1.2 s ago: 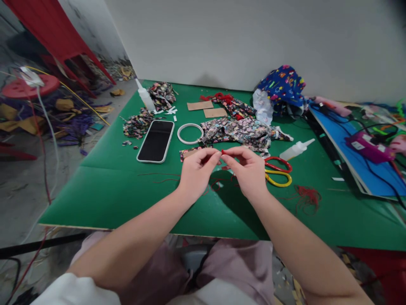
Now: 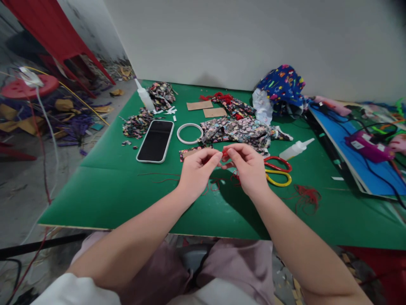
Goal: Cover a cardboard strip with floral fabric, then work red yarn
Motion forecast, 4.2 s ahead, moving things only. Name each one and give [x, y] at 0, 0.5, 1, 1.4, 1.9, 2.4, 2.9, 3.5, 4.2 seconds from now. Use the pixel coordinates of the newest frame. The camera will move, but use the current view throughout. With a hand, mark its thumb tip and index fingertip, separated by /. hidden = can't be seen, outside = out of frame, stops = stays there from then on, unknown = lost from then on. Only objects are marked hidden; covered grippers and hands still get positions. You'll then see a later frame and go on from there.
right hand: [230, 150]/[225, 150] [226, 154]/[223, 152] [225, 154]/[224, 154] [225, 154]/[224, 153] [226, 153]/[224, 153] [229, 152]/[221, 150] [221, 158]/[224, 155] [224, 155]/[225, 154] [226, 154]/[226, 155]

